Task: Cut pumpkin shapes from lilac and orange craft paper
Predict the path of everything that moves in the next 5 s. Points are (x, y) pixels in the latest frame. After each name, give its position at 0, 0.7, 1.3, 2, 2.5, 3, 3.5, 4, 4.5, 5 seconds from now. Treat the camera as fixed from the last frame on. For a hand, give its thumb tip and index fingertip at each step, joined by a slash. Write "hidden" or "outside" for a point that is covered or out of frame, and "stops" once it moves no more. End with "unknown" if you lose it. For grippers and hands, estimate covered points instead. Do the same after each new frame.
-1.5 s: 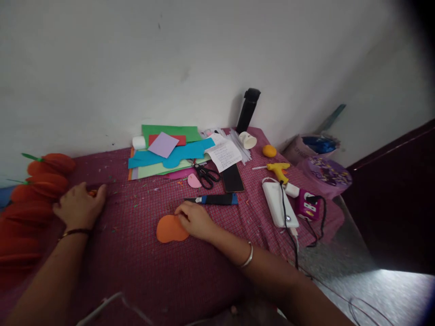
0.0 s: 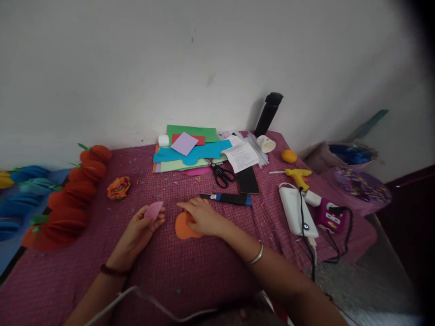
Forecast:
small pink paper template: (154, 211) (177, 207) (172, 200) (176, 206) (182, 213) (182, 207) (181, 209) (174, 213) (180, 210) (179, 211)
orange paper pumpkin cutout: (187, 225) (197, 205) (190, 194) (192, 193) (198, 202) (194, 208) (192, 211) (199, 202) (195, 206) (193, 208)
left hand: (158, 217)/(155, 208) (179, 201)/(181, 201) (180, 200)/(175, 198) (181, 204)/(180, 202) (189, 214)/(185, 216) (191, 210)/(190, 202) (188, 206)/(186, 202) (182, 209)/(175, 209) (181, 206)/(179, 201) (179, 204)/(177, 203)
right hand: (189, 221)/(178, 205) (202, 199)/(208, 203) (206, 190)/(200, 186) (195, 205)/(197, 182) (204, 194)/(200, 196) (199, 206)/(191, 208) (194, 206)/(197, 205) (200, 199)/(203, 200) (197, 202)/(199, 203) (195, 203)/(199, 205)

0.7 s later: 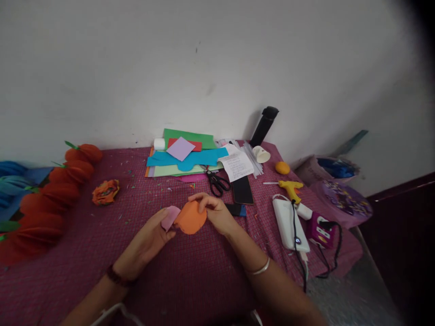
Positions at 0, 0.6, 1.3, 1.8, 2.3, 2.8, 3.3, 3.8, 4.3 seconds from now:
small pink paper template: (170, 217) (165, 209) (168, 217) (174, 225) (175, 218) (173, 220) (165, 224) (172, 220) (172, 221)
orange paper pumpkin cutout: (191, 217) (184, 205) (187, 203) (192, 213) (188, 220) (186, 223) (192, 212) (188, 215) (187, 217)
left hand: (172, 210)/(174, 211) (173, 210)/(168, 207) (174, 214)/(172, 211) (181, 225)/(177, 228) (184, 221)/(184, 212) (181, 217)/(179, 212) (174, 220)/(167, 219) (174, 217)/(172, 211) (171, 214)/(169, 212)
right hand: (197, 210)/(203, 214) (201, 201)/(195, 195) (189, 216)/(192, 191) (199, 205)/(195, 207) (193, 217)/(185, 219) (187, 217)/(191, 215) (194, 209)/(197, 210) (191, 212)/(192, 213) (188, 213)/(193, 216)

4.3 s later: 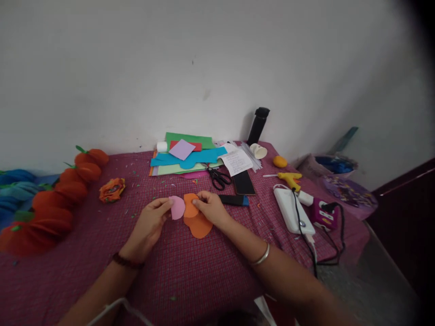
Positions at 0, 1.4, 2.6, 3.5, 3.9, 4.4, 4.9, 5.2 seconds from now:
small pink paper template: (177, 207) (185, 215) (186, 211) (185, 210) (186, 211) (186, 210) (182, 206) (188, 213)
left hand: (176, 201)/(174, 201) (183, 209)/(177, 216) (183, 208)/(177, 215) (185, 207)/(185, 214) (191, 214)/(189, 218) (189, 212)/(182, 193) (179, 206)/(175, 210) (188, 211)/(185, 216)
right hand: (192, 201)/(197, 204) (191, 197)/(192, 211) (188, 204)/(193, 213) (187, 207)/(195, 214) (193, 196)/(195, 209) (190, 209)/(194, 211) (201, 201)/(201, 202) (191, 207)/(190, 213)

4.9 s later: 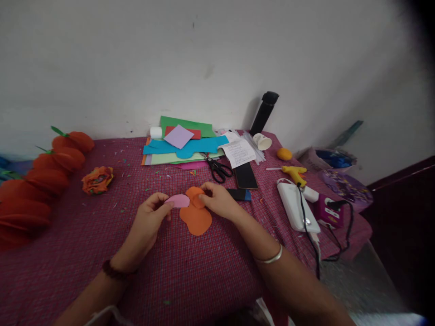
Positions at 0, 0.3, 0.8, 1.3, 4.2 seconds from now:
small pink paper template: (178, 201) (185, 209) (194, 214) (186, 218) (75, 159)
left hand: (175, 201)/(170, 206) (185, 207)/(182, 213) (182, 222)/(187, 229) (185, 209)/(179, 201) (124, 163)/(110, 164)
right hand: (200, 196)/(200, 196) (189, 203)/(187, 210) (188, 203)/(191, 208) (186, 206)/(180, 213) (204, 185)/(201, 184)

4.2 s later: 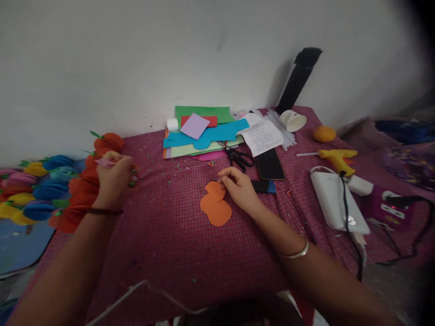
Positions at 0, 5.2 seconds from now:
right hand: (222, 178)/(218, 177) (243, 163)/(234, 168)

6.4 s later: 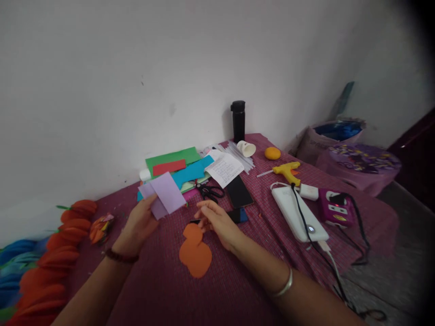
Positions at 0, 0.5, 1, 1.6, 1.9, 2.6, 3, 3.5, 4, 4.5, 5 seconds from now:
lilac craft paper sheet: (163, 195) (167, 249) (157, 250) (146, 250) (148, 266) (157, 251) (160, 237) (168, 237) (163, 274) (167, 280) (172, 259)
left hand: (161, 191)/(166, 189) (175, 242)/(179, 238) (152, 251)/(155, 236) (151, 266)/(152, 250) (129, 264)/(156, 245) (139, 257)/(152, 241) (149, 250)/(143, 244) (155, 262)/(160, 251) (160, 263)/(169, 246) (160, 254)/(161, 244) (163, 251)/(181, 269)
right hand: (201, 207)/(198, 207) (175, 254)/(174, 231) (168, 241)/(172, 239) (173, 251)/(163, 253) (175, 248)/(173, 247) (182, 225)/(185, 225) (194, 208)/(195, 207) (180, 229)/(182, 218) (175, 261)/(170, 251) (180, 243)/(181, 249) (194, 231)/(190, 237)

